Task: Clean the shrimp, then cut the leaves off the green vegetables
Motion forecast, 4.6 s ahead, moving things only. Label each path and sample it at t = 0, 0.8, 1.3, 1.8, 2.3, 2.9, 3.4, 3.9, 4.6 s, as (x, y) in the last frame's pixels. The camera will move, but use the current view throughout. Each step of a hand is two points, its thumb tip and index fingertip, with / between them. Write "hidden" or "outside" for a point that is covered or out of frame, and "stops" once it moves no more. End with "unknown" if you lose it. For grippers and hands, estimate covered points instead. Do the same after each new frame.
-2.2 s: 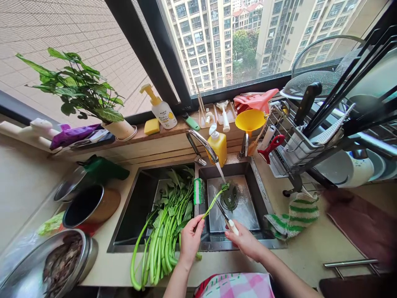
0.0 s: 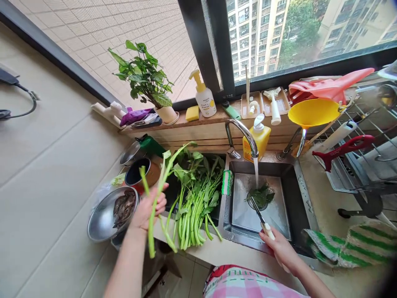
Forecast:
white-handled kitchen scissors: (265, 226) (269, 242) (263, 234) (256, 235) (272, 229) (271, 226) (267, 235) (268, 234) (270, 233)
small bunch of water spinach stalks: (158, 192) (231, 206) (234, 210) (232, 220) (229, 216) (228, 219) (230, 221) (229, 222) (220, 224)
left hand: (162, 190)/(168, 190) (237, 220)/(233, 216) (240, 222)/(238, 217) (230, 232)/(234, 232) (225, 230)/(228, 228) (222, 236)/(225, 232) (224, 236)/(227, 232) (226, 236)/(230, 236) (222, 225)/(226, 228)
right hand: (259, 231)/(261, 236) (265, 254)/(268, 254) (258, 242)/(265, 249) (252, 246)/(255, 248) (265, 238)/(270, 244) (264, 232)/(270, 240) (261, 245)/(268, 249) (264, 244)/(267, 248) (264, 242)/(271, 247)

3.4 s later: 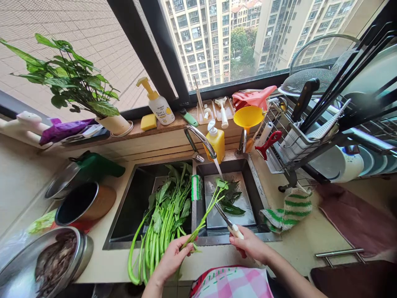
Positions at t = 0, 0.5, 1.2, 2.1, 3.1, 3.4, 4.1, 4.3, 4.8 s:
white-handled kitchen scissors: (232, 227) (233, 226) (235, 224) (219, 229) (223, 231) (225, 227) (222, 229) (218, 227) (230, 223)
small bunch of water spinach stalks: (200, 226) (199, 227) (190, 233) (106, 258) (56, 268) (53, 255) (187, 210) (192, 208) (202, 210)
left hand: (194, 244)/(199, 238) (196, 243)/(202, 241) (191, 233)/(197, 234) (116, 239)/(116, 236) (82, 250)/(73, 259) (72, 243)/(70, 251) (193, 211)/(193, 210) (199, 212)/(197, 210) (208, 215)/(207, 214)
right hand: (228, 238)/(235, 239) (230, 236)/(234, 239) (230, 234)/(237, 237) (211, 238)/(218, 241) (216, 241)/(221, 241) (220, 239)/(223, 240) (217, 242)/(222, 242) (214, 241)/(221, 240) (226, 234)/(232, 235)

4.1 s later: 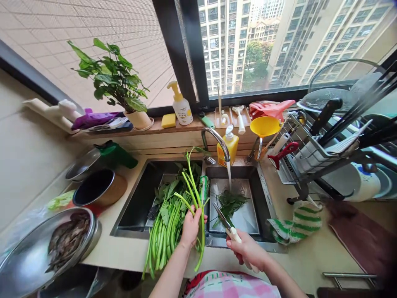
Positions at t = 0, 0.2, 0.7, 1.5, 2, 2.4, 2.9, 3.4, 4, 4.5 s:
white-handled kitchen scissors: (230, 230) (226, 228) (237, 226) (239, 221) (237, 222) (238, 223) (246, 222) (245, 222) (248, 225) (251, 229)
small bunch of water spinach stalks: (197, 207) (202, 206) (212, 208) (209, 228) (205, 237) (204, 240) (200, 236) (202, 235) (202, 235) (202, 239)
left hand: (203, 208)/(202, 208) (209, 211)/(207, 209) (218, 214)/(215, 215) (209, 235)/(209, 237) (199, 250)/(199, 254) (195, 256)/(195, 259) (193, 251)/(194, 250) (196, 252)/(196, 246) (196, 251)/(196, 245) (194, 255)/(196, 251)
right hand: (225, 242)/(229, 243) (222, 241)/(228, 241) (233, 236)/(238, 239) (233, 228)/(239, 234) (233, 233)/(236, 233) (234, 237)/(235, 232) (241, 232)/(245, 233) (240, 231)/(245, 233) (243, 234)/(246, 236) (250, 242)/(252, 242)

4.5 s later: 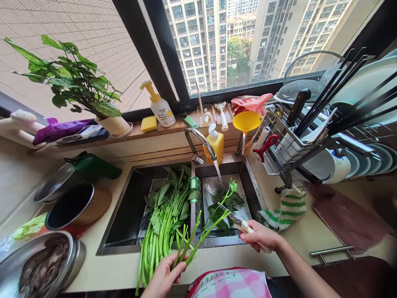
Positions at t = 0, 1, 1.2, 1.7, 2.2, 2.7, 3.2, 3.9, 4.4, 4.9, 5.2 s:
white-handled kitchen scissors: (242, 225) (221, 219) (210, 221) (194, 179) (188, 164) (190, 167) (189, 167) (189, 168) (187, 168) (188, 169) (190, 170)
small bunch of water spinach stalks: (194, 244) (123, 265) (113, 263) (118, 241) (106, 245) (130, 208) (146, 203) (145, 216) stops
thick branching water spinach stalk: hidden hidden hidden hidden hidden hidden hidden (147, 220) (130, 219) (94, 230) (96, 235)
left hand: (187, 262)/(189, 257) (114, 260)/(126, 251) (107, 256)/(114, 247) (119, 228)/(123, 226) (109, 237)/(108, 238) (133, 199)/(132, 201) (144, 204)/(139, 203) (148, 225)/(145, 231) (124, 232)/(123, 237) (88, 250)/(86, 248) (93, 257)/(99, 254)
right hand: (241, 239)/(244, 237) (227, 234)/(225, 230) (213, 233)/(214, 231) (195, 187)/(197, 182) (191, 171)/(194, 163) (193, 173)/(196, 165) (193, 173)/(195, 165) (192, 174)/(194, 166) (193, 174)/(195, 166) (194, 174)/(195, 166) (195, 177)/(197, 169)

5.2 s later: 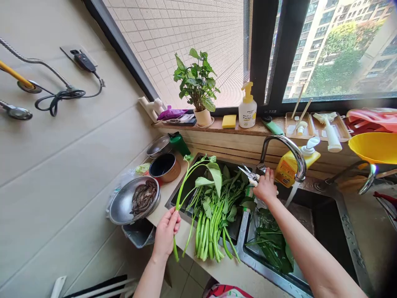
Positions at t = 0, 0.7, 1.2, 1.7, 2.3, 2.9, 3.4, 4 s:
white-handled kitchen scissors: (252, 177) (272, 274) (288, 275) (297, 277) (301, 274) (301, 275) (303, 277) (306, 277)
thick branching water spinach stalk: (181, 197) (233, 213) (258, 229) (254, 234) (257, 234) (261, 239) (249, 228) (224, 228)
left hand: (179, 212)/(178, 211) (230, 241)/(226, 236) (255, 253)/(252, 246) (250, 256)/(248, 250) (246, 261)/(243, 253) (249, 268)/(246, 259) (240, 249)/(241, 249) (226, 215)/(229, 215)
right hand: (257, 187)/(260, 179) outside/(270, 290) (278, 283)/(285, 292) (286, 285)/(291, 289) (287, 279)/(295, 286) (289, 279)/(300, 289) (294, 288)/(296, 290) (293, 283)/outside

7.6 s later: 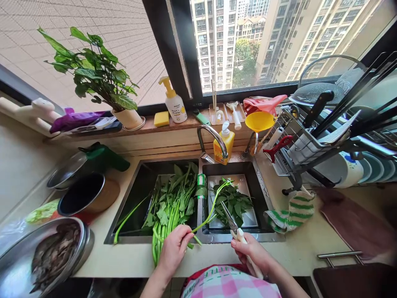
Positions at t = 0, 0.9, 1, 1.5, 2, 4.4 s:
long thin water spinach stalk: (205, 222) (209, 228) (210, 228) (210, 226) (209, 225) (148, 193)
left hand: (193, 233)/(193, 237) (191, 238)/(191, 243) (192, 238)/(192, 243) (191, 238)/(192, 242) (191, 237)/(192, 241) (153, 204)/(153, 205)
right hand: (230, 242)/(237, 247) (232, 242)/(236, 242) (232, 242)/(236, 242) (234, 231)/(239, 238) (234, 235)/(238, 239) unknown

